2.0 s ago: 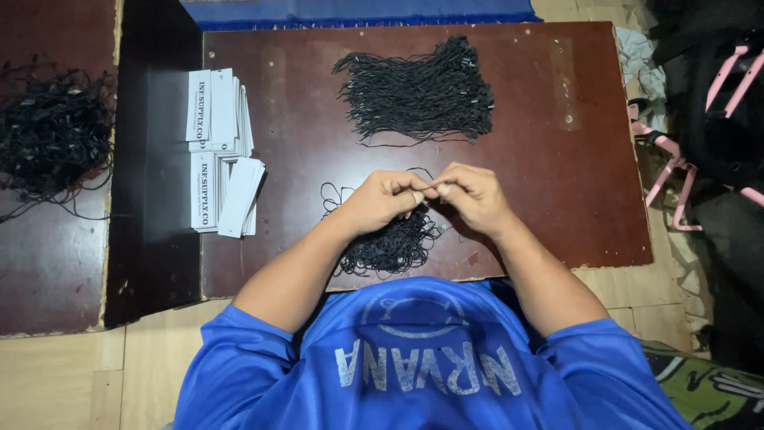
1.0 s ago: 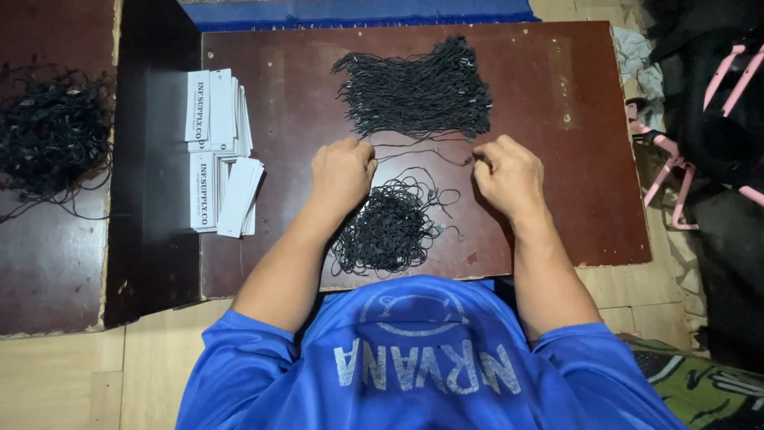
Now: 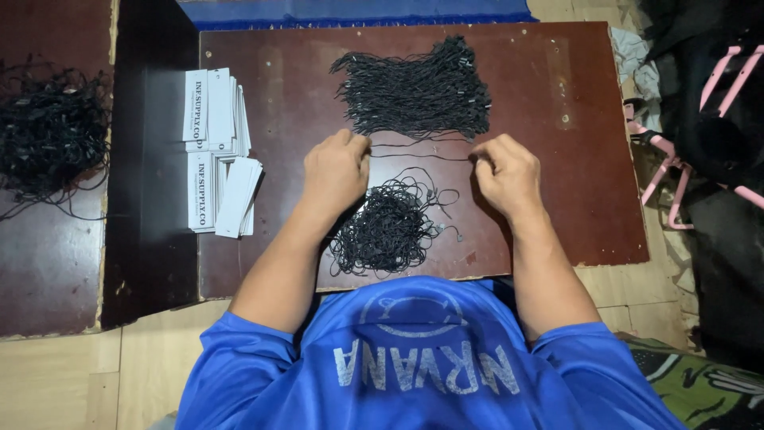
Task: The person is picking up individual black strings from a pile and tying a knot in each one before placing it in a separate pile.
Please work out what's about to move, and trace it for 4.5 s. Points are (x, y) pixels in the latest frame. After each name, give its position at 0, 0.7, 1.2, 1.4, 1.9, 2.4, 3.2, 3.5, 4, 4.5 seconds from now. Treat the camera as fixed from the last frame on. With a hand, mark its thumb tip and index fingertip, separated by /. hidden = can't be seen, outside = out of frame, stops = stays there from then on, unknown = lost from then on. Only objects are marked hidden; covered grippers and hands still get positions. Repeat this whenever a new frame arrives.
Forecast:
black string: hidden hidden hidden (424, 186) (427, 189) (436, 180) (423, 141) (419, 150) stops
left hand: (364, 156)/(366, 148) (383, 159)/(382, 143) (400, 164)/(406, 153) (407, 169)/(412, 161) (432, 198)/(434, 156) (427, 199)/(428, 201) (371, 151)/(370, 151) (376, 156)/(372, 157) (374, 152)/(370, 152) (361, 156)/(353, 156)
right hand: (480, 158)/(474, 152) (469, 159)/(460, 138) (443, 173)/(433, 159) (430, 196)/(432, 192) (429, 190)/(431, 188) (450, 168)/(446, 164) (486, 143)/(486, 140) (465, 159)/(465, 155) stops

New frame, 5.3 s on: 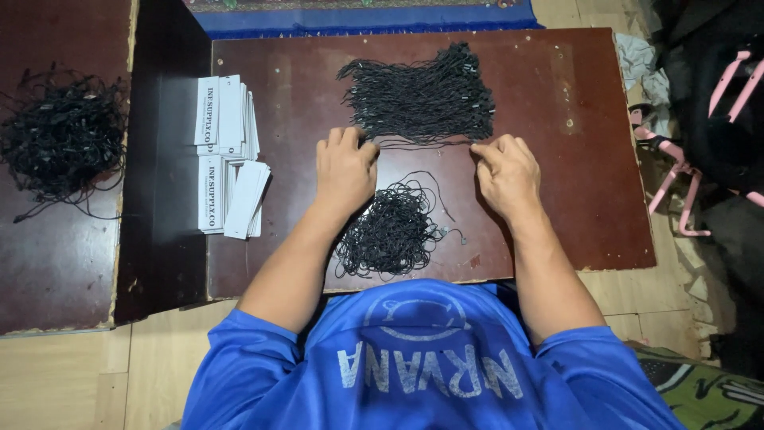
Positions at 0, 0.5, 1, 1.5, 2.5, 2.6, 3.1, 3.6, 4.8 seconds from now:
black string: hidden hidden (414, 204) (436, 188) (455, 169) (450, 174) (452, 160) (425, 159) (421, 157)
left hand: (373, 156)/(373, 157) (408, 174)/(413, 158) (413, 222)/(410, 199) (397, 206)/(407, 196) (428, 199)/(415, 201) (431, 197)/(427, 157) (404, 173)/(409, 172) (372, 153)/(368, 154) (353, 153)/(350, 148)
right hand: (486, 160)/(476, 154) (442, 175)/(434, 156) (420, 209)/(422, 202) (458, 176)/(456, 173) (500, 149)/(500, 145) (478, 163)/(474, 159) (511, 143)/(504, 136) (485, 158)/(482, 148) (500, 153)/(496, 147)

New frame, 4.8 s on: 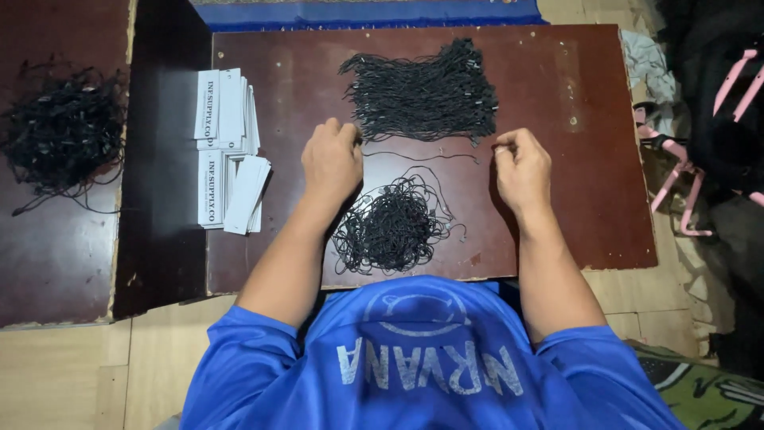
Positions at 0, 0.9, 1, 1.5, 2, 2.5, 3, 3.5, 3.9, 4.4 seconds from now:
left hand: (355, 148)/(352, 143) (370, 164)/(373, 157) (369, 162)/(373, 151) (392, 172)/(403, 156) (387, 162)/(402, 149) (409, 201)/(404, 185) (402, 176)/(403, 157) (416, 211)/(414, 202) (423, 191)/(418, 174) (429, 197)/(432, 197)
right hand: (503, 150)/(500, 143) (490, 159)/(480, 150) (487, 159)/(480, 148) (470, 165)/(461, 159) (468, 166)/(459, 150) (427, 194)/(427, 185) (421, 212)/(435, 208) (429, 213)/(438, 208) (431, 204)/(440, 207) (445, 185)/(442, 188)

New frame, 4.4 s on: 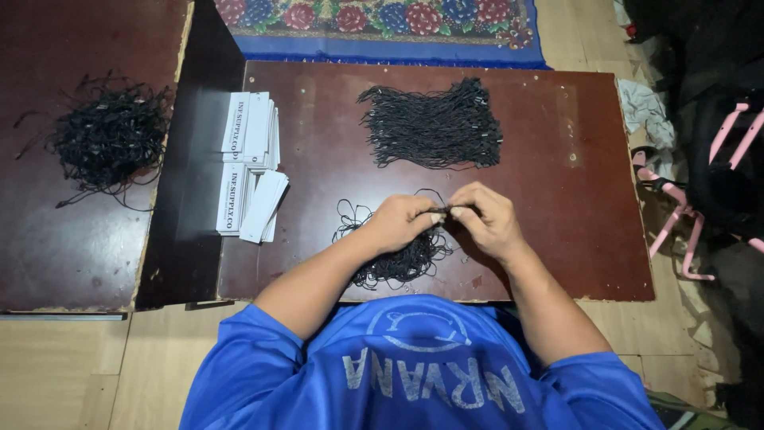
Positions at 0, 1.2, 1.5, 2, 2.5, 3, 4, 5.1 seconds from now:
black string: (444, 210) (449, 207) (457, 207) (472, 202) (441, 224) (467, 208) (457, 176) (452, 187)
left hand: (438, 218)/(441, 218) (441, 220)/(444, 221) (434, 209)/(429, 215) (435, 209)/(442, 212) (439, 234)/(452, 232) (430, 216)/(440, 217) (413, 188)/(420, 181) (411, 184)/(428, 170)
right hand: (454, 206)/(452, 209) (467, 198)/(457, 193) (482, 185)/(476, 181) (518, 170)/(516, 167) (437, 223)/(434, 196) (509, 173)/(501, 166) (502, 175)/(496, 165) (483, 185)/(476, 179)

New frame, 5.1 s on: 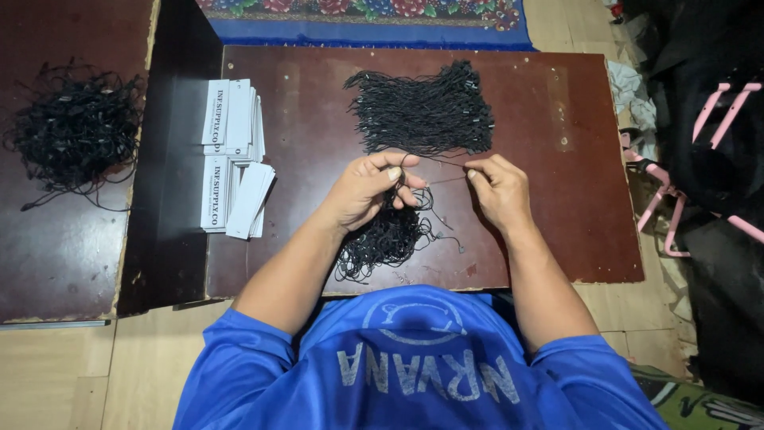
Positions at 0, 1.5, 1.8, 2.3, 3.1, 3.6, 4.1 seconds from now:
black string: (442, 174) (441, 170) (439, 169) (448, 161) (434, 186) (428, 169) (431, 163)
tangled pile of black strings: (382, 233) (389, 235) (405, 242) stops
left hand: (400, 173)/(417, 158) (400, 179)/(413, 162) (390, 172)/(403, 171) (388, 188)/(394, 184) (430, 203)/(437, 179) (379, 167)/(371, 166) (387, 166)/(385, 171)
right hand: (472, 172)/(465, 165) (474, 171)/(466, 164) (477, 169)/(470, 160) (501, 156)/(502, 143) (443, 190)/(438, 193) (482, 167)/(482, 162) (481, 168)/(475, 163)

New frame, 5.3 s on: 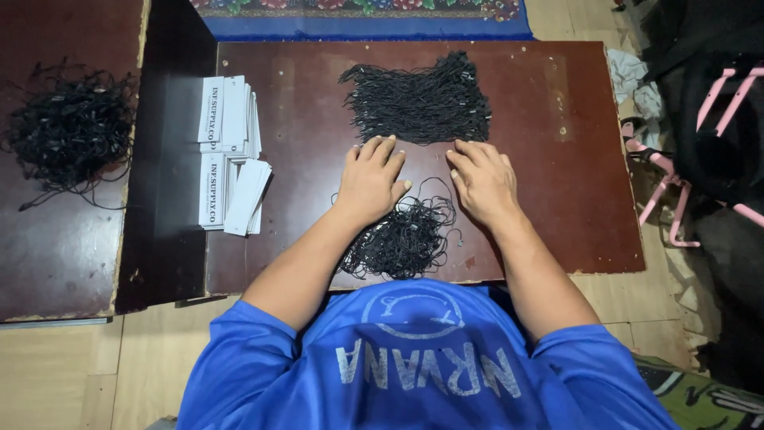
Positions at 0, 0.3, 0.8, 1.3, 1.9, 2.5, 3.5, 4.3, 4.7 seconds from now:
tangled pile of black strings: (400, 238) (400, 238) (400, 238) (400, 238) (395, 223) (395, 214) (383, 227) (378, 229) (386, 224)
left hand: (409, 183)/(403, 155) (409, 180)/(404, 157) (403, 170)/(400, 148) (390, 163)/(390, 158) (413, 216)/(407, 202) (405, 191)/(417, 183) (432, 207)/(434, 176) (422, 195)/(419, 198) (419, 198)/(416, 196)
right hand: (454, 172)/(450, 156) (462, 167)/(456, 160) (456, 167)/(451, 156) (460, 166)/(456, 158) (446, 177)/(442, 174) (432, 191)/(429, 187) (430, 193)/(423, 190) (426, 196)/(425, 188) (440, 186)/(440, 185)

